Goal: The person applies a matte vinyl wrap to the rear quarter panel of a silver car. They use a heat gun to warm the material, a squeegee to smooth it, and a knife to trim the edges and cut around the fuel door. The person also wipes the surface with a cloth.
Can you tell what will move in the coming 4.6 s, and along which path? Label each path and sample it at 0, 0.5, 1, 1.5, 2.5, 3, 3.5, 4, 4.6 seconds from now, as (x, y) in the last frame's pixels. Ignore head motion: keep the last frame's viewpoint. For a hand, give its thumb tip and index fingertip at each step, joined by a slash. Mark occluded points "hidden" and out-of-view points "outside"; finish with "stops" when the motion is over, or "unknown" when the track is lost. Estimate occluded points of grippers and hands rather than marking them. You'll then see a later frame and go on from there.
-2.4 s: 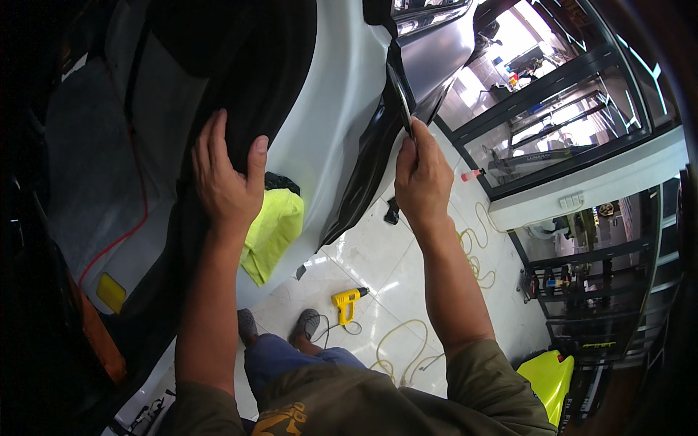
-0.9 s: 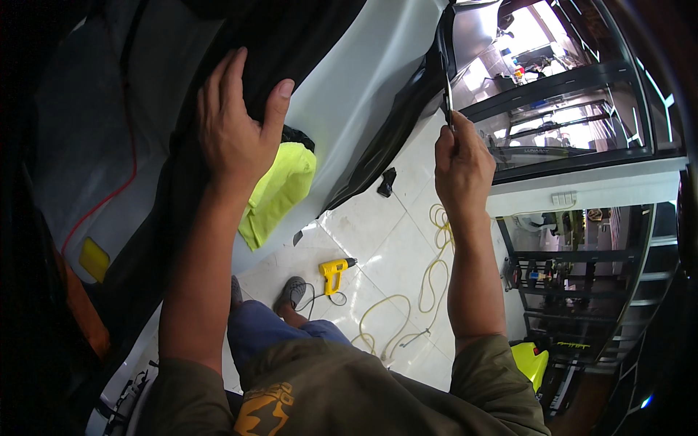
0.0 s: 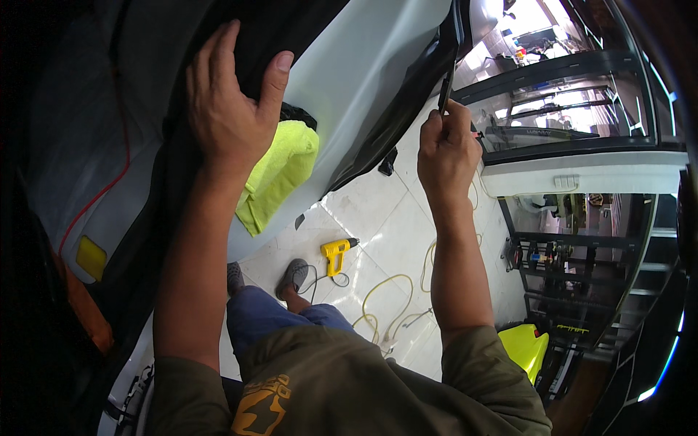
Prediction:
utility knife: (445, 92) (431, 96) (419, 106) (408, 109) (398, 135) (392, 152) (380, 164) (363, 176) (342, 188)
right hand: (434, 115)/(439, 106) (413, 115)/(419, 113) (400, 126)/(407, 126) (390, 130)/(399, 136) (384, 160)/(391, 158) (380, 172)/(385, 172) (367, 181)/(372, 180) (351, 191)/(356, 190) (332, 201)/(336, 200)

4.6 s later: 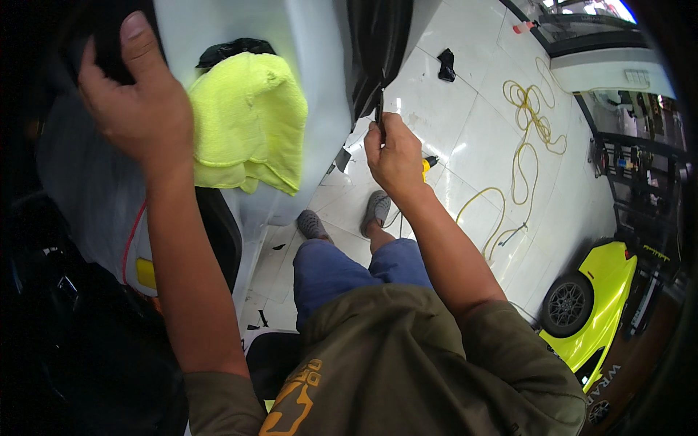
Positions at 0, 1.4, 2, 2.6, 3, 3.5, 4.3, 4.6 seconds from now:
utility knife: (380, 109) (334, 127) (328, 133) (325, 137) (335, 136) (328, 143) stops
strip of dark vinyl wrap: (364, 60) (364, 60) (360, 46) (361, 48) (362, 58) (366, 63) (360, 62) (362, 56)
left hand: (146, 17)/(97, 43) (332, 135)/(326, 128) (327, 129)/(321, 132) stops
right hand: (371, 129)/(377, 126) (340, 151)/(348, 146) (339, 159)/(346, 152) (336, 163)/(345, 158) (347, 159)/(353, 155) (338, 164)/(345, 158) (334, 157)/(340, 152) (333, 154)/(339, 150)

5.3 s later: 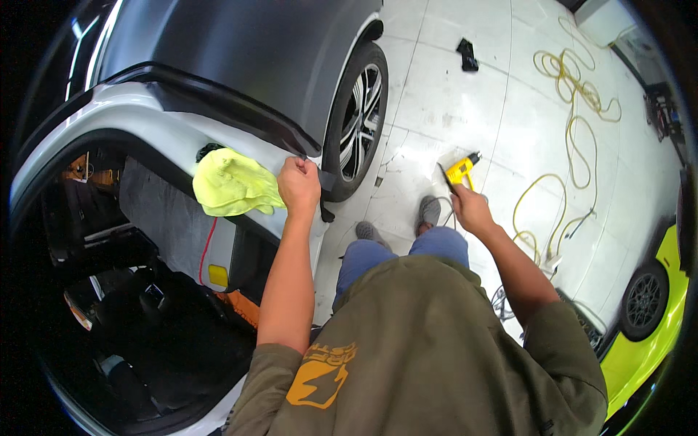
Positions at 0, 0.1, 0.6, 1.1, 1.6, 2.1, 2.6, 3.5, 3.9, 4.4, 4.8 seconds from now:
utility knife: (447, 180) (470, 174) (500, 201) (503, 189) (477, 189) (476, 196) (504, 213) (464, 187) (427, 166) (462, 153) (480, 147)
strip of dark vinyl wrap: (229, 117) (229, 111) (235, 114) (244, 110) (177, 130) (141, 119) (142, 221) (434, 162) (409, 177) (414, 191) (521, 94)
left hand: (308, 162)/(303, 165) (307, 162)/(301, 166) (306, 159)/(302, 166) (293, 164)/(296, 174) (141, 225)/(148, 238) (100, 215)/(104, 220) (122, 270)/(127, 274) (419, 216)/(412, 209) (394, 165)/(414, 169) (406, 177)/(421, 179) (372, 174)/(374, 172)
right hand: (453, 198)/(455, 193) (473, 194)/(475, 191) (500, 218)/(502, 217) (502, 208)/(504, 210) (477, 207)/(481, 205) (475, 214)/(478, 212) (498, 229)/(501, 225) (467, 154)/(454, 165) (420, 187)/(421, 184) (421, 213)/(419, 192) (546, 104)/(540, 107)

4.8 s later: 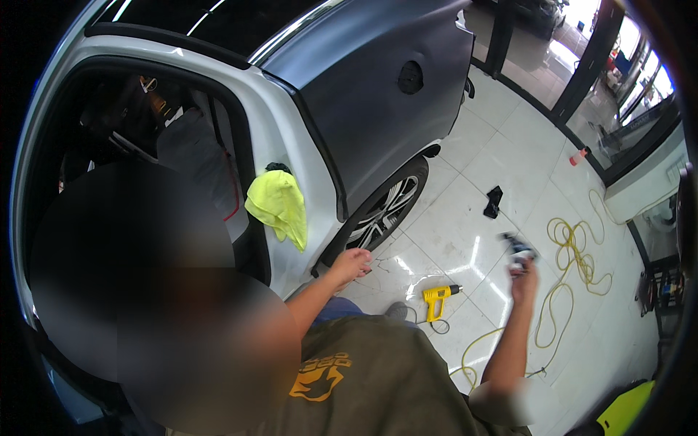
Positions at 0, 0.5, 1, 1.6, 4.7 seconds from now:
utility knife: (459, 275) (474, 277) (462, 263) (474, 256) (493, 96)
strip of dark vinyl wrap: (518, 249) (532, 258) stops
left hand: (371, 256)/(372, 256) (328, 202)/(330, 197) (277, 128)/(275, 114) (295, 79)/(282, 59) (429, 33)/(415, 21)
right hand: (526, 260)/(521, 261) (472, 280)/(467, 278) (456, 277)/(464, 265) (475, 263)/(475, 255) (500, 99)/(494, 98)

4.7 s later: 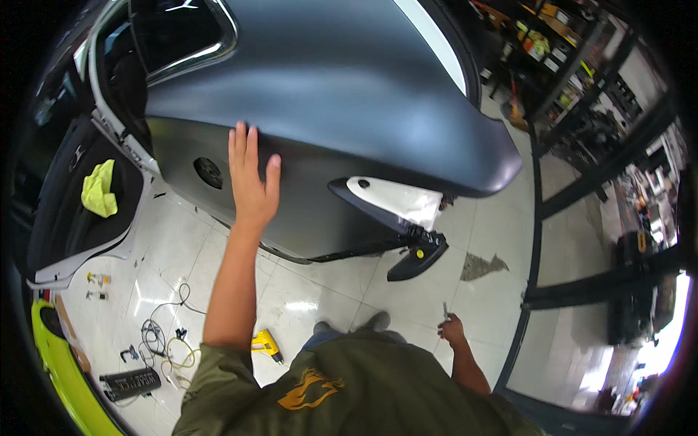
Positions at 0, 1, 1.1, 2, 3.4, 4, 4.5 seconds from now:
utility knife: (445, 313) (461, 322) (463, 326) (494, 314) (436, 329) (382, 296) (305, 278)
left hand: (274, 157)/(254, 128) (386, 235)/(370, 226) (388, 235)/(371, 227) (292, 251)/(292, 246) (250, 222)/(234, 207) (233, 224)/(219, 198) (228, 229)/(225, 203)
right hand: (442, 324)/(444, 314) (461, 332)/(460, 326) (464, 335)/(464, 330) (499, 318)/(496, 313) (439, 340)/(439, 333) (390, 304)/(387, 294) (315, 293)/(311, 277)

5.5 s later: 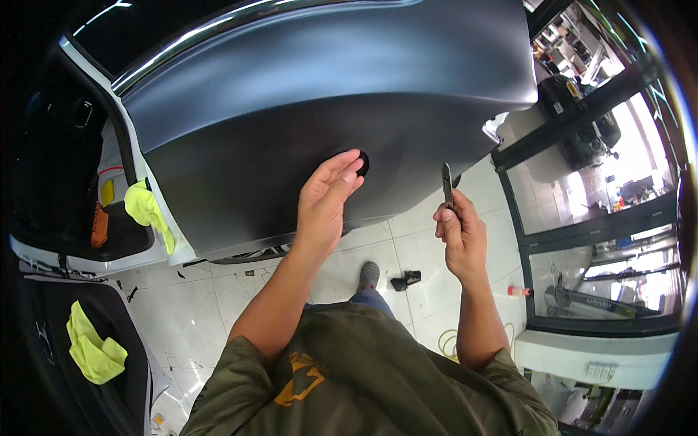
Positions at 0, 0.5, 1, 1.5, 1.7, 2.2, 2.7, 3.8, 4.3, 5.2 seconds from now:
utility knife: (447, 187) (445, 229) (405, 171) (392, 147) (391, 160) (362, 223) (368, 246) (365, 229) (367, 235) (306, 194)
left hand: (348, 174)/(355, 155) (370, 196)/(364, 171) (343, 185)/(339, 159) (337, 183)/(325, 149) (310, 194)/(303, 161) (286, 225)/(304, 203) (303, 238)/(317, 203) (305, 263)/(310, 243) (307, 261)/(311, 242) (245, 162)/(235, 105)
right hand: (445, 213)/(444, 192) (439, 249)/(441, 231) (410, 191)/(404, 169) (409, 163)/(398, 145) (404, 177)/(395, 159) (361, 236)/(358, 225) (366, 254)/(363, 245) (369, 232)/(361, 222) (370, 238)/(362, 230) (308, 213)/(308, 197)

